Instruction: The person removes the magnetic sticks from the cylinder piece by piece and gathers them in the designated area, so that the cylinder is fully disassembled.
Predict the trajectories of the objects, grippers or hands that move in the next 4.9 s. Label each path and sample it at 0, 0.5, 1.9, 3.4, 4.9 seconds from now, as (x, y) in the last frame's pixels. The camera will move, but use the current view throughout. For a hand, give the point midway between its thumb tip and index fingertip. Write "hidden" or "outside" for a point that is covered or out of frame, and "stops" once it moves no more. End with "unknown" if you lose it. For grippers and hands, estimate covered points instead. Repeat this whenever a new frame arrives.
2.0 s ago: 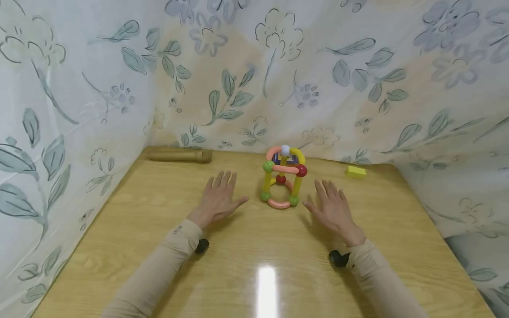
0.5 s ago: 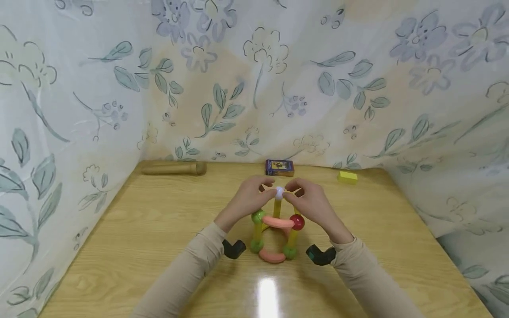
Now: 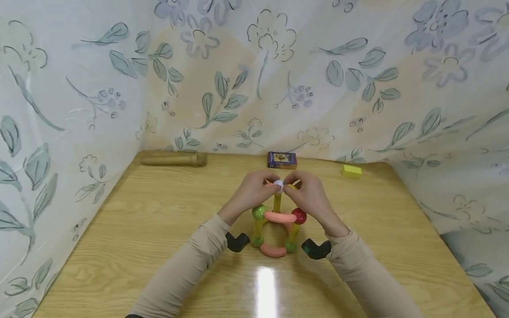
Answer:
ring-shaped base of magnetic sticks and balls: (274, 238) (274, 238) (268, 232) (264, 228) (271, 229)
curved yellow magnetic stick: (293, 187) (305, 209) (286, 221) (335, 215) (335, 215)
curved pink magnetic stick: (279, 217) (279, 217) (263, 198) (259, 197) (272, 210)
red magnetic ball: (299, 216) (299, 216) (274, 215) (270, 213) (292, 207)
straight yellow magnetic stick: (294, 232) (294, 232) (267, 230) (264, 230) (288, 222)
white magnetic ball: (278, 185) (278, 186) (297, 193) (296, 193) (270, 176)
straight yellow magnetic stick: (277, 202) (277, 202) (292, 204) (289, 206) (270, 191)
green magnetic ball: (258, 212) (258, 212) (263, 184) (261, 183) (255, 202)
curved pink magnetic stick: hidden hidden (281, 180) (280, 179) (257, 182)
left hand: (283, 185) (279, 180) (267, 208) (255, 193) (252, 210)
right hand: (287, 186) (306, 204) (280, 221) (279, 224) (291, 215)

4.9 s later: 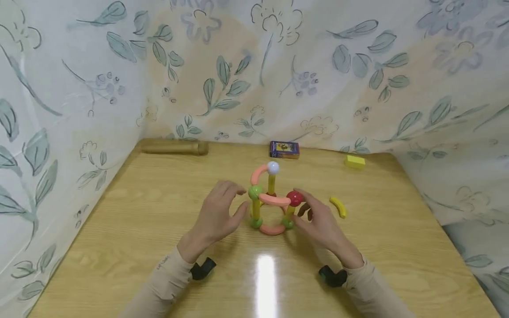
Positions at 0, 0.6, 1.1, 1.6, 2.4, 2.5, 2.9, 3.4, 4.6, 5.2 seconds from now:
curved pink magnetic stick: (274, 201) (284, 201) (279, 203) (273, 206) (271, 204) (272, 205) (297, 209) (347, 204) hidden (347, 205)
red magnetic ball: (294, 198) (297, 199) (305, 194) stops
green magnetic ball: (254, 192) (254, 192) (254, 192) (254, 192) (261, 193) (262, 193) (263, 193) stops
left hand: (254, 200) (282, 204) (279, 205) (260, 183) (265, 194) (265, 195) (267, 193) (267, 194) (270, 185) (270, 186)
right hand: (294, 205) (296, 200) (304, 195) (318, 199) (271, 202) (273, 202) (302, 196) (344, 193) (315, 197) (304, 193)

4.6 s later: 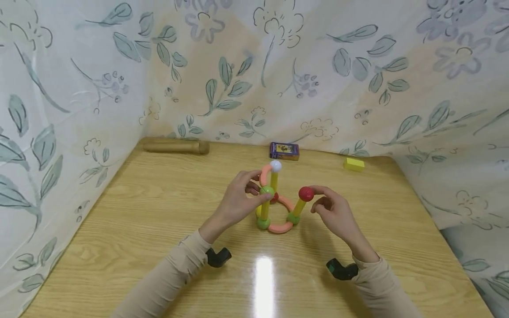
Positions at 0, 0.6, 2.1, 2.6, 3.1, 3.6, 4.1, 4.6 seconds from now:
red magnetic ball: (306, 193) (305, 193) (301, 195) (317, 167) (311, 168) (297, 161) stops
left hand: (270, 184) (269, 186) (267, 186) (267, 186) (266, 185) (269, 198) (267, 211) (266, 210)
right hand: (314, 198) (303, 193) (302, 192) (322, 168) (321, 169) (299, 207) (292, 216) (295, 211)

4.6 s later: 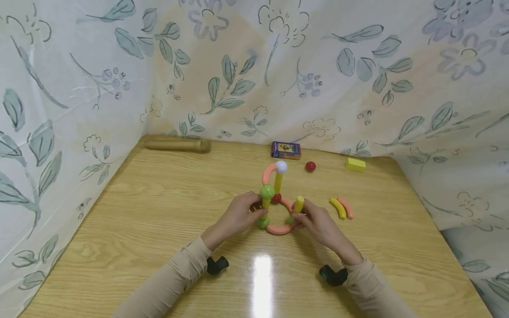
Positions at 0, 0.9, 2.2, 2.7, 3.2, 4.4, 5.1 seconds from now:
ring-shaped base of magnetic sticks and balls: (277, 217) (277, 217) (273, 227) stops
straight yellow magnetic stick: (297, 207) (363, 198) (374, 200) stops
white magnetic ball: (281, 167) (281, 167) (302, 186) stops
straight yellow magnetic stick: (278, 183) (278, 183) (295, 201) stops
curved pink magnetic stick: (268, 173) (268, 173) (284, 177) (282, 177) (282, 177) (280, 177) (272, 190)
left hand: (268, 211) (267, 211) (265, 204) (263, 205) (262, 171) (285, 181) (280, 190)
right hand: (297, 212) (365, 192) (281, 240) (305, 191) (299, 187) stops

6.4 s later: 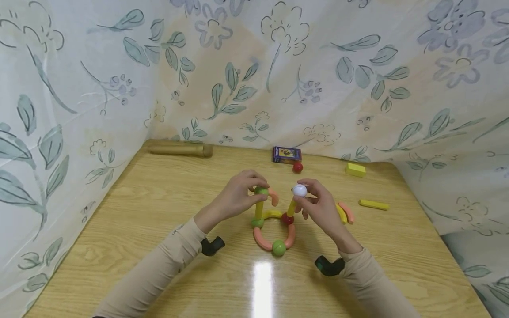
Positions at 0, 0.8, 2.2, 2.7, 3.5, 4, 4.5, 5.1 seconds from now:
white magnetic ball: (300, 191) (298, 189) (318, 169) stops
straight yellow magnetic stick: (292, 207) (291, 205) (290, 200) (292, 201) (334, 194) (367, 210) (374, 209) (374, 209)
green magnetic ball: (262, 192) (262, 192) (263, 190) (265, 191) (262, 192) (260, 191) (264, 191) (271, 201)
straight yellow magnetic stick: (259, 208) (259, 208) (259, 208) (259, 208) (259, 208) (259, 208) (259, 208) (270, 219)
right hand: (298, 190) (297, 188) (286, 233) (288, 209) (337, 200) (380, 211) (282, 243) (300, 232)

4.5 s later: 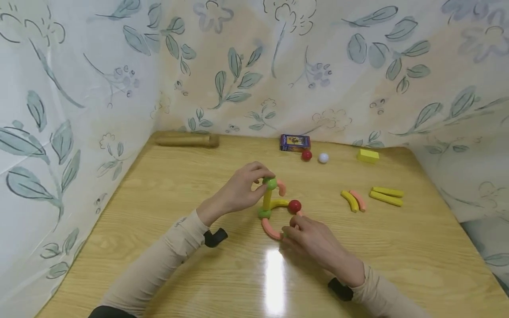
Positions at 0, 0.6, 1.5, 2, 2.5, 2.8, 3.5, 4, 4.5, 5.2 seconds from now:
ring-shaped base of magnetic sticks and balls: (282, 219) (290, 218) (295, 232) (297, 233) (297, 232) (297, 231) (297, 229) stops
green magnetic ball: (270, 184) (278, 194) (303, 201) (266, 227) (270, 222) (272, 222) (266, 212) (267, 207) (271, 205) (305, 200)
curved pink magnetic stick: (282, 187) (282, 187) (282, 187) (282, 187) (286, 217) (287, 217) (279, 207) (284, 200) (287, 197) (320, 185)
straight yellow magnetic stick: (266, 200) (278, 211) (307, 217) (295, 228) (295, 228) (295, 228) (299, 220) (306, 216) stops
left hand: (274, 183) (282, 194) (307, 202) (295, 205) (269, 226) (274, 224) (270, 215) (272, 208) (275, 205) (308, 201)
right hand: (290, 235) (309, 224) (305, 198) (314, 233) (313, 232) (312, 233) (313, 230) (314, 229) (313, 223) (312, 225)

